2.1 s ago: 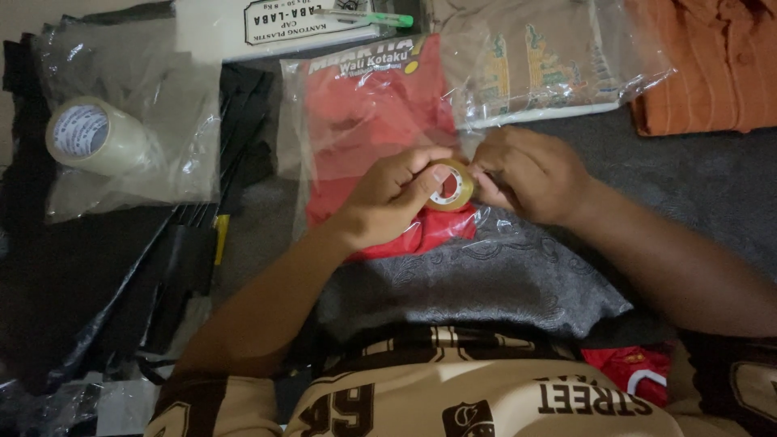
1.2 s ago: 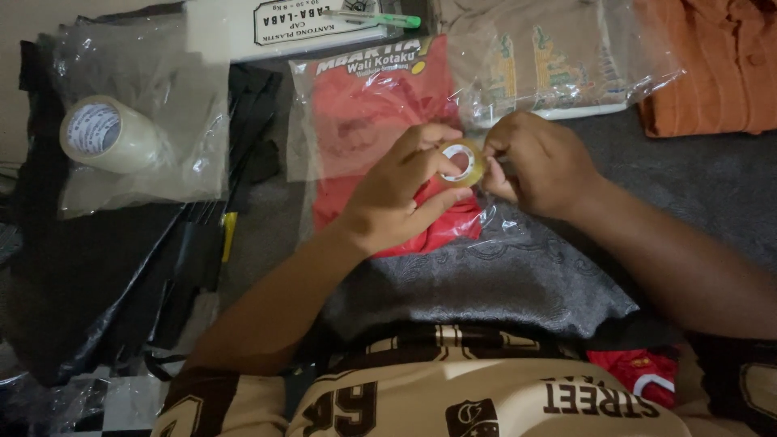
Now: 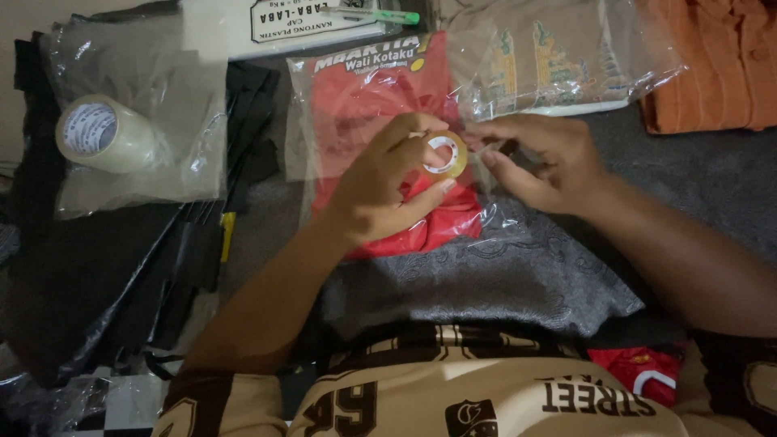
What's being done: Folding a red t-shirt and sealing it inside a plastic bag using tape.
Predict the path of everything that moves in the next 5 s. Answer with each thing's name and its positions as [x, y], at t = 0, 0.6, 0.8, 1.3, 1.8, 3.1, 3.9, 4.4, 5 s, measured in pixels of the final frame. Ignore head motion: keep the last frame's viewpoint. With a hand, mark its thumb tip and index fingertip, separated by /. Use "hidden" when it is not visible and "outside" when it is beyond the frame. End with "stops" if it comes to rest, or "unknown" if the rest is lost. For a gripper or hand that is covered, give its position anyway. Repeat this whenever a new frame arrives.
small yellow tape roll: [443, 155] [448, 160] [450, 158] [455, 165] [438, 164] [422, 210] [420, 215] [421, 215] [422, 205]
left hand: [452, 182]/[438, 164] [457, 190]/[444, 171] [458, 187]/[447, 167] [462, 195]/[448, 172] [452, 190]/[432, 169] [448, 232]/[444, 173] [444, 236]/[453, 171] [441, 238]/[457, 176] [442, 237]/[454, 164]
right hand: [493, 151]/[477, 135] [485, 161]/[477, 147] [479, 155]/[480, 149] [482, 157]/[482, 151] [482, 156]/[481, 154] [480, 176]/[482, 171] [475, 182]/[478, 177] [477, 183]/[475, 176] [435, 48]/[441, 35]

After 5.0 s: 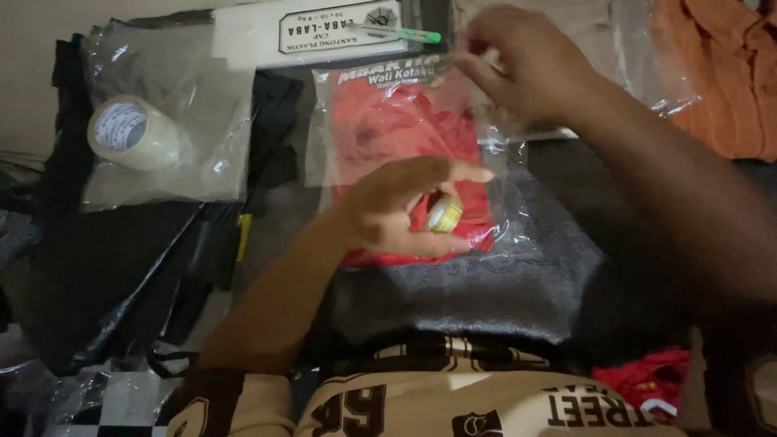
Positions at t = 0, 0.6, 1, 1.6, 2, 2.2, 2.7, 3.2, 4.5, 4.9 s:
small yellow tape roll: [444, 214] [434, 190] [421, 165] [416, 152] [416, 160] [422, 170] [417, 172] [416, 169] [410, 169] [280, 149]
green utility knife: [397, 33] [394, 30] [531, 13] [500, 144] [486, 152] [488, 149] [486, 151] [485, 149] [482, 144] [474, 100]
left hand: [461, 246]/[481, 175] [461, 210]/[471, 156] [448, 186]/[455, 123] [434, 166]/[423, 104] [424, 185]/[411, 95] [420, 191]/[408, 89] [449, 170]/[428, 104] [444, 164]/[423, 101] [439, 158]/[417, 95] [309, 153]/[227, 56]
right hand: [463, 61]/[469, 49] [429, 32]/[431, 30] [547, 54]/[563, 30] [536, 161]/[525, 148] [533, 158]/[529, 144] [534, 155]/[528, 141] [534, 157]/[536, 141] [534, 155]/[540, 148] [538, 164]/[531, 139] [511, 127]/[514, 113]

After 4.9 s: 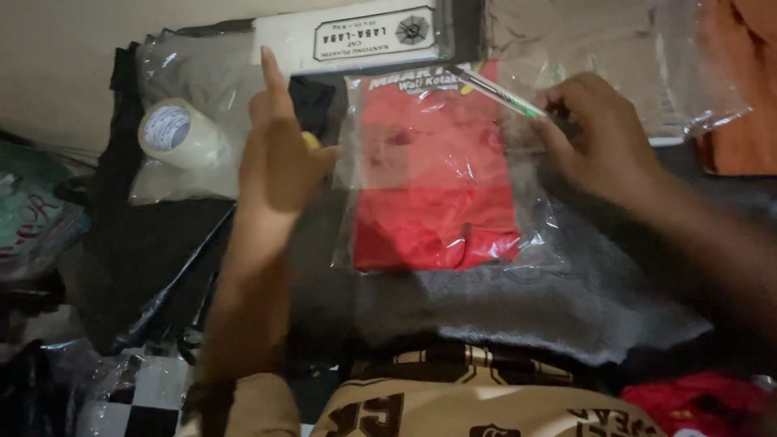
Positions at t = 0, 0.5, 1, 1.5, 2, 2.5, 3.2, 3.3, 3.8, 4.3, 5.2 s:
small yellow tape roll: [308, 143] [290, 132] [270, 119] stops
green utility knife: [504, 96] [433, 24] [442, 18] stops
red t-shirt in clear plastic bag: [432, 170] [432, 170] [432, 170] [432, 170] [432, 170] [432, 170] [453, 149] [444, 140] [442, 143] [442, 145] [441, 151]
left hand: [335, 148]/[260, 51] [299, 139]/[251, 46] [485, 218]/[506, 107] [476, 213]/[491, 123] [454, 162]/[446, 83] [450, 179]/[451, 111] [458, 256]/[449, 158] [459, 232]/[442, 156] [476, 234]/[434, 136] [425, 169]/[410, 168] [443, 211]/[427, 111]
right hand: [542, 125]/[546, 110] [438, 30]/[464, 29] [537, 111]/[498, 125] [507, 154]/[496, 156] [584, 113]/[566, 111] [518, 167]/[544, 82] [552, 191]/[565, 84] [540, 183]/[571, 73] [539, 154]/[538, 83] [553, 164]/[542, 85] [470, 218]/[467, 95]

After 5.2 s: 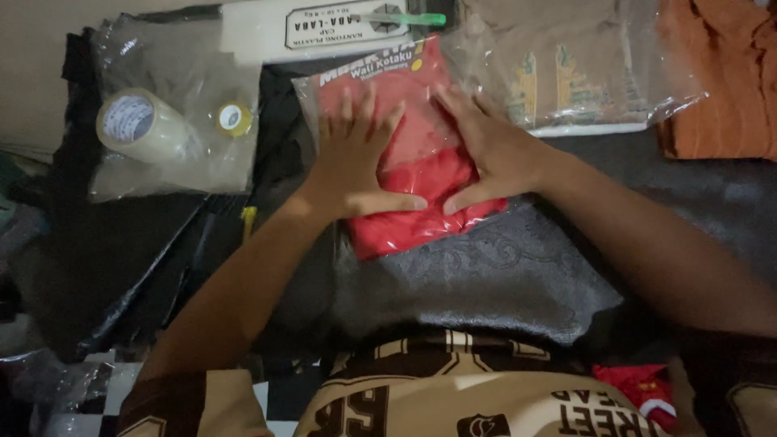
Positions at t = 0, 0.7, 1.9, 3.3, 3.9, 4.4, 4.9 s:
red t-shirt in clear plastic bag: [413, 148] [415, 143] [401, 144] [399, 155] stops
left hand: [421, 207]/[402, 105] [423, 209]/[405, 109] [443, 239]/[408, 159] [477, 240]/[418, 162] [476, 243]/[418, 162] [482, 249]/[420, 161] [465, 208]/[425, 157]
right hand: [447, 214]/[442, 88] [443, 210]/[433, 92] [462, 159]/[454, 165] [437, 158]/[466, 164] [438, 156]/[468, 161] [440, 160]/[470, 158] [446, 159]/[473, 173]

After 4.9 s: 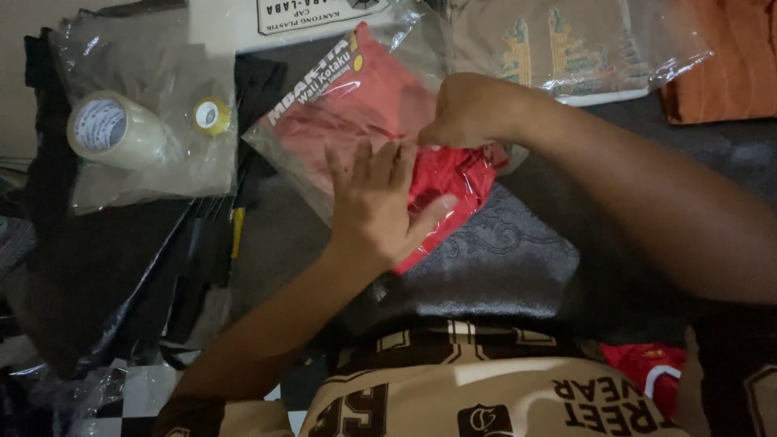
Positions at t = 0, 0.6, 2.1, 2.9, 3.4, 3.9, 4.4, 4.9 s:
red t-shirt in clear plastic bag: [384, 143] [384, 144] [383, 143] [382, 144] [380, 147] [377, 141] [416, 128] [538, 95]
left hand: [455, 195]/[410, 143] [419, 175]/[406, 144] [427, 183]/[413, 146] [431, 185]/[418, 145] [416, 287]/[385, 187] [375, 256]/[367, 197] [330, 202]/[350, 140] outside
right hand: [434, 144]/[462, 156] [438, 142]/[455, 144] [436, 149]/[464, 147] [441, 160]/[461, 142] [514, 221]/[459, 148] [483, 186]/[444, 146] [504, 111]/[469, 96] outside

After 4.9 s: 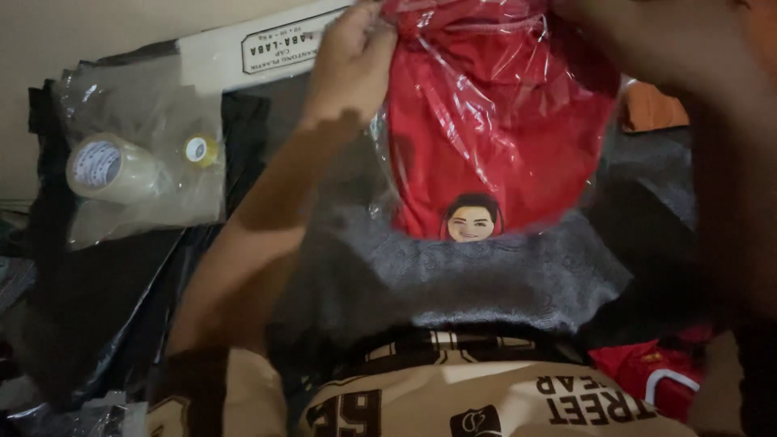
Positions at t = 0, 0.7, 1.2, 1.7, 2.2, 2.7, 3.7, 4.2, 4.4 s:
red t-shirt in clear plastic bag: [492, 115] [517, 37] [499, 26] [501, 30] [497, 23] [490, 20] [494, 28] stops
left hand: [388, 33]/[405, 5] outside [475, 57]/[431, 22] outside outside outside outside stops
right hand: [600, 13]/[601, 20] outside [519, 44]/outside outside outside outside outside outside outside

